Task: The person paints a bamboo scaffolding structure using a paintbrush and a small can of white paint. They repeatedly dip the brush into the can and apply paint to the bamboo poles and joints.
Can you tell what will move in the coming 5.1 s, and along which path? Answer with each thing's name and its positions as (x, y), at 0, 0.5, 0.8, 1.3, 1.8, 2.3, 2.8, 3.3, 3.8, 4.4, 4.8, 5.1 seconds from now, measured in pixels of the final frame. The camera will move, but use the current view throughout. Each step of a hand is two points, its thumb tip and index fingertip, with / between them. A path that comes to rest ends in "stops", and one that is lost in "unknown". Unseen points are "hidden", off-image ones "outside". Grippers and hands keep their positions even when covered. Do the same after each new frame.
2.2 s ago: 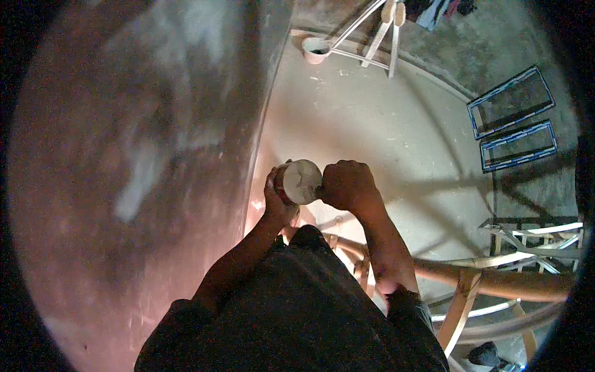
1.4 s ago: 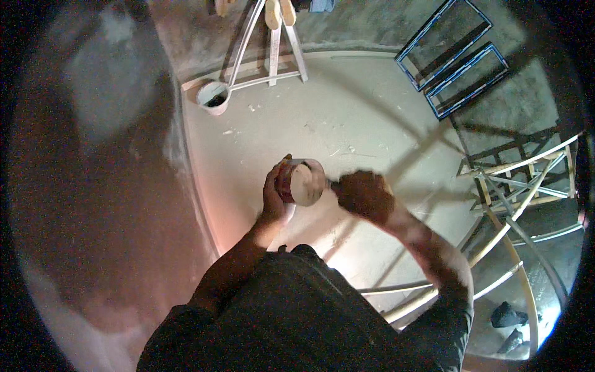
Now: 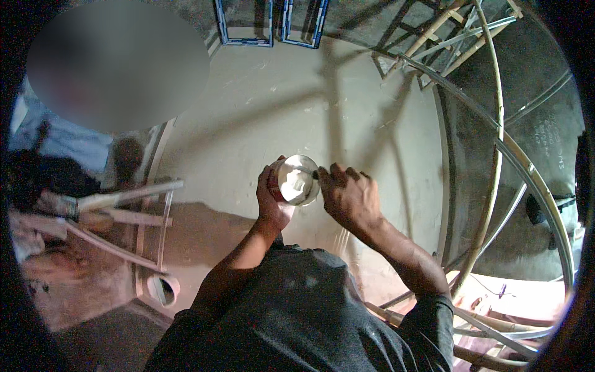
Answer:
small red can of white paste: (295, 180) (310, 85) (329, 49) (361, 16) (384, 14) (391, 15) (400, 19) (401, 21) (401, 21) (408, 21) stops
putty knife with green-black handle: (314, 175) (341, 83) (339, 31) (364, 10) outside outside (397, 3) (411, 8) (409, 18) (397, 21) stops
left hand: (266, 168)/(284, 158) (295, 67)/(310, 67) (319, 35)/(332, 37) (351, 4)/(362, 8) (384, 5)/(394, 12) (393, 7)/(404, 14) (400, 8)/(410, 17) (403, 10)/(413, 19) (401, 10)/(411, 19) (406, 8)/(416, 16) stops
right hand: (328, 186)/(323, 173) (347, 87)/(349, 87) (351, 40)/(345, 33) (373, 18)/(371, 13) (386, 5)/outside (400, 1)/(403, 1) (396, 8)/(400, 7) (409, 13)/(413, 10) (410, 22)/(413, 20) (392, 24)/(398, 22) (393, 26)/(400, 23) (394, 29)/(400, 27)

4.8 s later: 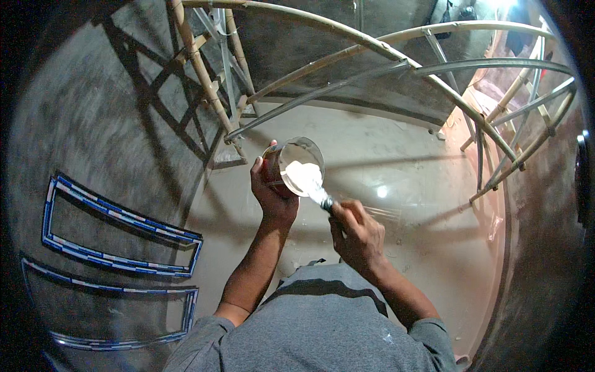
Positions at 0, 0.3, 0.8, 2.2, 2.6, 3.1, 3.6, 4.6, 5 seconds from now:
small red can of white paste: (295, 167) (289, 171) (287, 173) (304, 189) (300, 191) (291, 188) (300, 175) (404, 112) (430, 101)
putty knife with green-black handle: (325, 202) (353, 219) (354, 222) (327, 217) (325, 226) (408, 160) (546, 53) hidden hidden
left hand: (256, 160)/(274, 142) (255, 166)/(269, 147) (250, 165)/(268, 146) (272, 174)/(288, 160) (270, 177)/(285, 164) (260, 177)/(275, 166) (270, 162)/(286, 153) (389, 96)/(398, 95) (416, 87)/(425, 84)
right hand: (340, 220)/(340, 208) (369, 230)/(367, 219) (367, 227)/(363, 231) (336, 230)/(341, 221) (335, 238)/(340, 235) (430, 186)/(413, 175) (549, 73)/(539, 58) unknown

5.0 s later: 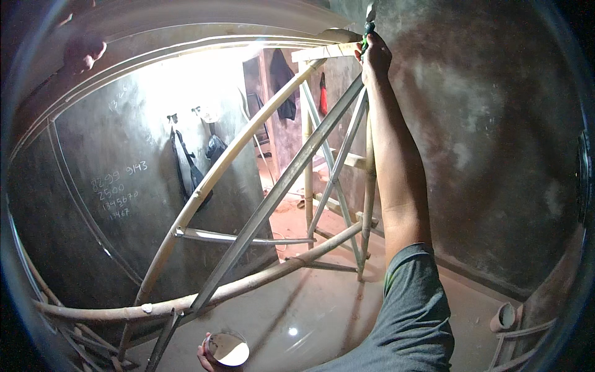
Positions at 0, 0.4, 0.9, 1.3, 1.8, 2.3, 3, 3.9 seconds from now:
small red can of white paste: (227, 350) (229, 339) (228, 340) (216, 349) (188, 365) (142, 366) (147, 365) (156, 358)
putty knife with green-black handle: (369, 26) (363, 21) (351, 25) (316, 19) (186, 21) (144, 360) outside outside
left hand: (202, 351)/(207, 337) (205, 343)/(213, 327) (204, 343)/(210, 328) (214, 348)/(200, 339) (189, 364)/(171, 355) (120, 364)/(123, 346) (126, 362)/(129, 349) (133, 355)/(140, 345)
right hand: (368, 35)/(366, 33) (361, 28)/(361, 26) (346, 31)/(351, 28) (314, 32)/(321, 21) (187, 43)/(194, 22) outside/(143, 358) outside outside

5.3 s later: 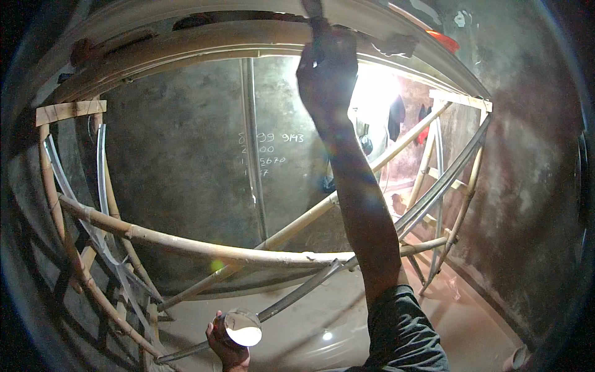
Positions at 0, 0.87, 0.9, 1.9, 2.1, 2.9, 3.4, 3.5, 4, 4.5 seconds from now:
small red can of white paste: (240, 328) (215, 321) (215, 321) (191, 307) (185, 308) (159, 316) (143, 321) (137, 320) (126, 308) (139, 307)
putty knife with green-black handle: (318, 24) (243, 328) (245, 329) (394, 4) (387, 7) outside (66, 104) (66, 161) (141, 309) (158, 322)
left hand: (208, 326)/(220, 314) (184, 319)/(191, 302) (184, 318)/(190, 301) (184, 305)/(178, 290) (167, 302)/(173, 290) (137, 308)/(148, 297) (142, 317)/(132, 302) (135, 315)/(125, 301) (109, 302)/(112, 291) (118, 303)/(124, 290)
right hand: (315, 45)/(323, 16) (267, 334)/(250, 323) (268, 336)/(252, 326) (391, 15)/(396, 5) (380, 12)/(389, 6) (204, 16)/outside (76, 122)/(73, 108) (72, 178)/(71, 166) (155, 321)/(145, 305) (164, 322)/(167, 328)

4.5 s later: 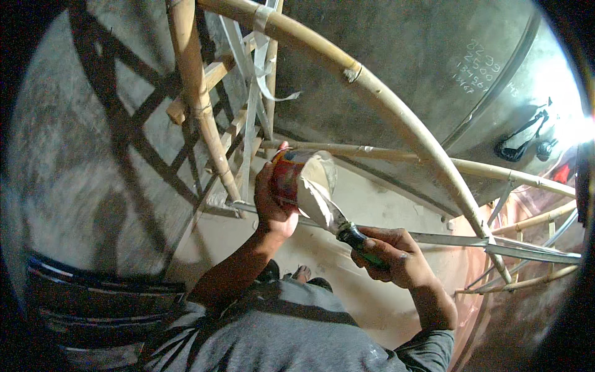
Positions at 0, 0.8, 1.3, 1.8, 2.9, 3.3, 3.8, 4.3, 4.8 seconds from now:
small red can of white paste: (303, 179) (241, 157) (220, 158) (211, 162) (145, 130) (162, 136) (164, 134) (153, 131) (152, 133)
putty knife with green-black handle: (344, 229) hidden hidden hidden (154, 116) (173, 159) (156, 114) hidden hidden
left hand: (268, 164)/(282, 143) (235, 152)/(239, 129) (202, 146)/(215, 129) (202, 153)/(212, 138) (128, 125)/(141, 108) (144, 132)/(156, 115) (145, 131)/(154, 117) (136, 129)/(146, 114) (134, 132)/(147, 116)

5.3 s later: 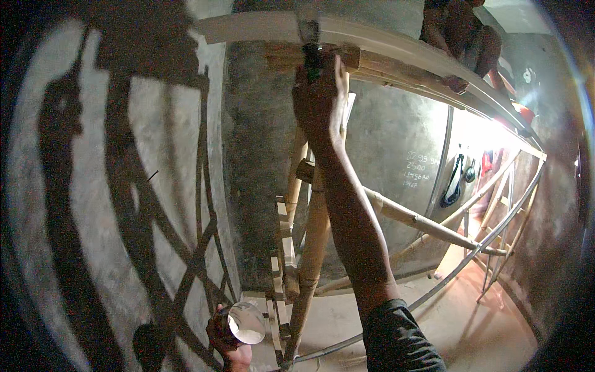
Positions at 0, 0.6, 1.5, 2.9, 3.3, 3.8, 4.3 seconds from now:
small red can of white paste: (243, 324) (218, 315) (221, 312) (218, 337) (240, 337) (354, 343) (456, 335)
putty knife with green-black handle: (311, 48) (250, 303) (286, 181) (177, 121) (280, 318) (381, 356) (490, 316)
left hand: (215, 328)/(218, 310) (184, 315)/(192, 295) (192, 315)/(197, 297) (189, 341)/(195, 324) (204, 338)/(219, 318) (324, 336)/(338, 317) (448, 319)/(452, 309)
right hand: (307, 70)/(317, 61) (275, 312)/(262, 303) (316, 189)/(291, 189) (189, 141)/(195, 127) (295, 324)/(288, 311) (408, 361)/(396, 350) (499, 326)/(499, 319)

